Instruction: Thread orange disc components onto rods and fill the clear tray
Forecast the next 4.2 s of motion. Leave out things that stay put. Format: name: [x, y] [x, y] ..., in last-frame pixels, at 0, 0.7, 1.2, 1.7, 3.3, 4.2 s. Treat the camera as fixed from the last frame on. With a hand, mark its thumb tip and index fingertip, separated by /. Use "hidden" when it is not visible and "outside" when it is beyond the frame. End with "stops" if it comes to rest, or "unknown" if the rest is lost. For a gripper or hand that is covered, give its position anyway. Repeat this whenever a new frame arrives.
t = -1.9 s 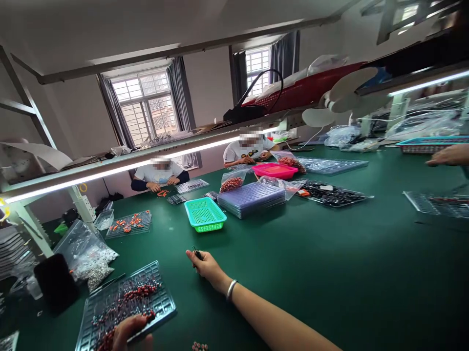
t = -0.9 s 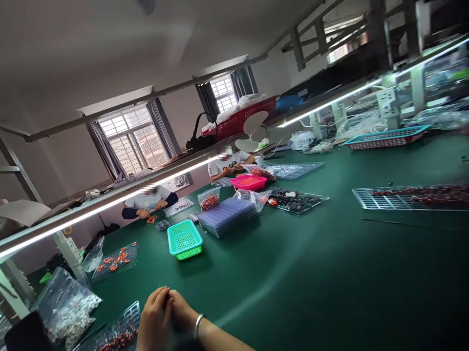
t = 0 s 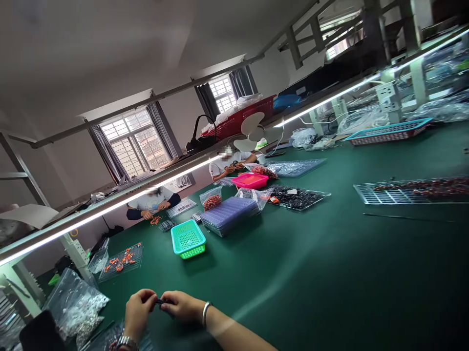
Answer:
bundle of thin black rods: [160, 302] [157, 293] [160, 297] [157, 305] [164, 312] [165, 306]
left hand: [157, 291]/[156, 296] [159, 285]/[163, 291] [161, 286]/[166, 291] [157, 291]/[161, 293] unknown
right hand: [158, 309]/[157, 307] [159, 298]/[158, 307] [157, 299]/[156, 307] [160, 342]/[151, 282] [172, 343]/[152, 294] [169, 336]/[154, 288]

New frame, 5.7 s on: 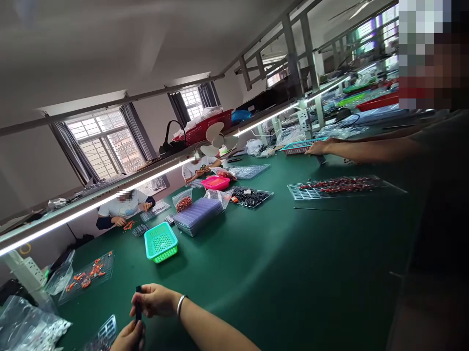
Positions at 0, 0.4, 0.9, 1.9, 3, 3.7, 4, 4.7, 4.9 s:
bundle of thin black rods: [138, 309] [133, 316] [131, 323] [134, 323] [137, 312] [138, 313] [137, 316] [137, 323] [137, 323]
left hand: [143, 319]/[143, 331] [144, 322]/[141, 320] [144, 328]/[144, 331] unknown
right hand: [131, 297]/[130, 305] [123, 310]/[123, 310] [125, 328]/[126, 321] [127, 322]/[128, 315] [128, 305]/[129, 303] [128, 309]/[128, 306] [127, 319]/[127, 316] [128, 327]/[128, 323] [127, 328]/[128, 326]

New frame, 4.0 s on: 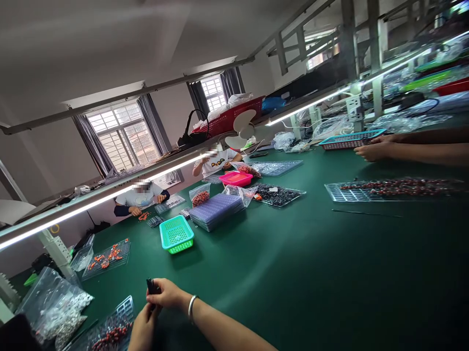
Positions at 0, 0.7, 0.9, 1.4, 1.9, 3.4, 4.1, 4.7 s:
right hand: [144, 298]/[143, 296] [144, 305]/[144, 302] [144, 307]/[145, 305] [144, 303]/[146, 300] [144, 304]/[146, 299] [146, 304]/[149, 301] [151, 287]/[154, 296] [149, 290]/[154, 297]

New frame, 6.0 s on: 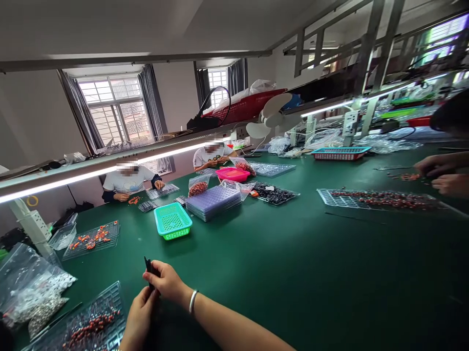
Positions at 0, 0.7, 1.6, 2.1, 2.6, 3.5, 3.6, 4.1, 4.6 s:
left hand: [161, 288]/[162, 295] [159, 288]/[160, 298] [156, 284]/[154, 297] [155, 285]/[153, 295] [153, 285]/[152, 294] [152, 283]/[149, 293] stops
right hand: [142, 275]/[147, 278] [142, 273]/[145, 278] [142, 272]/[143, 274] [155, 250]/[154, 249] [146, 264]/[147, 265] [142, 272]/[142, 274] stops

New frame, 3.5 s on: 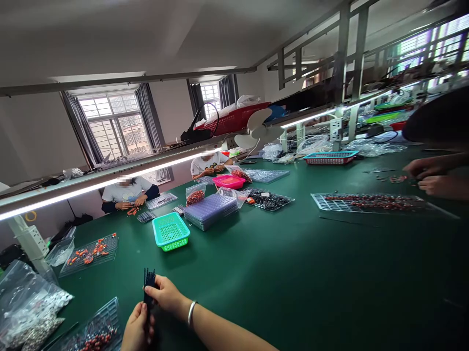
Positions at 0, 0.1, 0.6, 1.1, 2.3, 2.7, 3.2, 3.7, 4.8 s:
bundle of thin black rods: [149, 292] [148, 292] [149, 293] [148, 292] [154, 302] [154, 300] [155, 302] [150, 304] [146, 304]
left hand: [151, 298]/[148, 309] [151, 298]/[148, 308] [152, 298]/[149, 308] [152, 296]/[151, 308] [154, 307]/[161, 314] [153, 305]/[160, 311] [156, 307]/[163, 314] [155, 307]/[161, 311] [150, 306]/[155, 308]
right hand: [141, 286]/[141, 289] [142, 286]/[141, 289] [142, 286]/[142, 288] [142, 285]/[143, 288] [145, 294]/[147, 298] [146, 290]/[147, 293] [146, 297]/[147, 294] [143, 301]/[148, 298] [144, 297]/[148, 296]

